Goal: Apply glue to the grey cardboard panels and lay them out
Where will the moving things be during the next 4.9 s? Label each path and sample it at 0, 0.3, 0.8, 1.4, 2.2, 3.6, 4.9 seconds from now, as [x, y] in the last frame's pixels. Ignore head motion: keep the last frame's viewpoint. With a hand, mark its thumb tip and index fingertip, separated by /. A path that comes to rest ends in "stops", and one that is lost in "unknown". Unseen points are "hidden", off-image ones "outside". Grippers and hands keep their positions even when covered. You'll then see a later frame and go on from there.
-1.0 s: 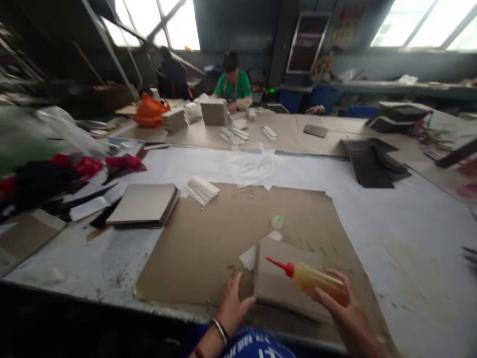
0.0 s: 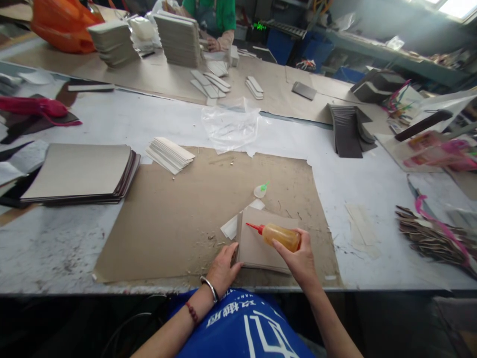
glue bottle with red nozzle: [279, 237] [279, 229] [282, 249] [284, 225] [282, 223] [283, 224] [282, 262]
left hand: [239, 263]/[239, 244] [238, 263]/[241, 243] [239, 263]/[241, 244] [238, 262]/[242, 244] [240, 262]/[244, 247] [240, 260]/[244, 251] [241, 262]/[244, 254]
right hand: [276, 241]/[292, 231] [276, 233]/[292, 225] [280, 250]/[293, 241] [280, 227]/[295, 221] [277, 224]/[293, 219] [278, 225]/[294, 220] [279, 266]/[293, 257]

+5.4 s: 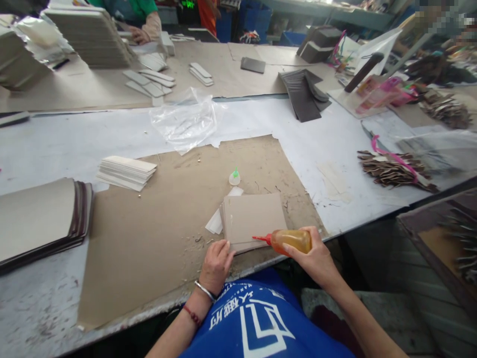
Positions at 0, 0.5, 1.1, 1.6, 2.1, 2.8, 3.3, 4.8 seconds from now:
glue bottle with red nozzle: [288, 241] [309, 245] [287, 245] [319, 246] [316, 218] [319, 219] [320, 224] hidden
right hand: [286, 245]/[299, 235] [306, 248]/[319, 241] [285, 249]/[297, 240] [317, 248]/[331, 243] [313, 220]/[328, 216] [318, 222]/[329, 216] [318, 226]/[330, 219] unknown

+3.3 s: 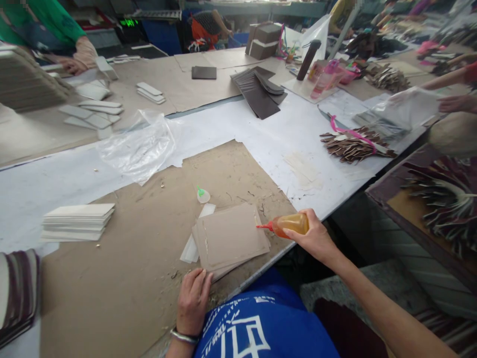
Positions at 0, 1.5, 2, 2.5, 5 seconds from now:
glue bottle with red nozzle: [288, 226] hidden hidden [273, 227] [240, 241]
grey cardboard panel: [230, 237] hidden hidden [232, 246] [127, 267]

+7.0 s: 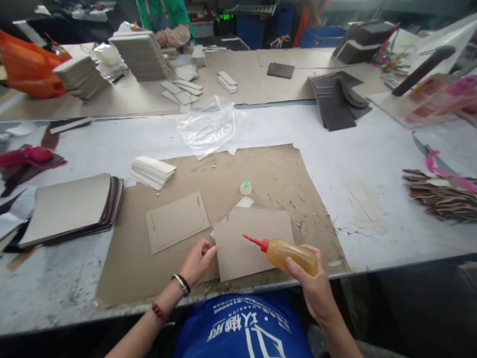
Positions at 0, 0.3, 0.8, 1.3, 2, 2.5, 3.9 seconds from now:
glue bottle with red nozzle: [289, 257] [252, 243] [244, 231] [246, 235] [251, 253] [253, 272] [328, 275]
right hand: [289, 260]/[301, 248] [247, 249]/[264, 233] [240, 235]/[256, 223] [241, 237]/[257, 225] [245, 255]/[262, 242] [249, 275]/[265, 259] [322, 275]/[343, 269]

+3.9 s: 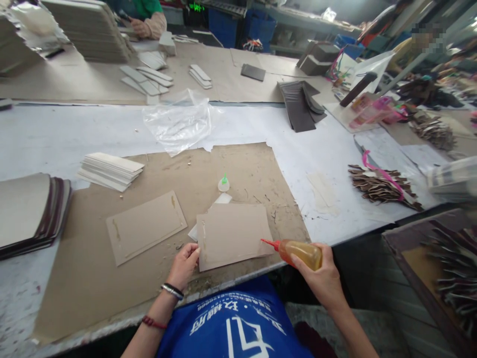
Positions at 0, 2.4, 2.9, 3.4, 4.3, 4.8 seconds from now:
glue bottle with red nozzle: [299, 254] hidden hidden [267, 246] [244, 226] [257, 236]

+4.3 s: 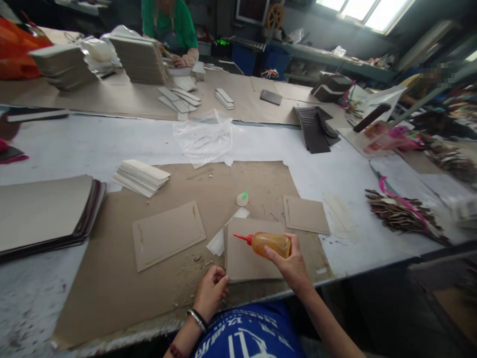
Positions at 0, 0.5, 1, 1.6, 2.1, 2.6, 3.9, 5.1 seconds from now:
glue bottle with red nozzle: [269, 245] [282, 256] [266, 239] [268, 251] [273, 274] [275, 280] [334, 281] [331, 282]
right hand: [268, 248]/[281, 237] [280, 257]/[292, 249] [263, 242]/[277, 231] [265, 253]/[278, 242] [271, 276]/[282, 262] [275, 283]/[285, 269] [330, 281]/[344, 275] [329, 285]/[340, 275]

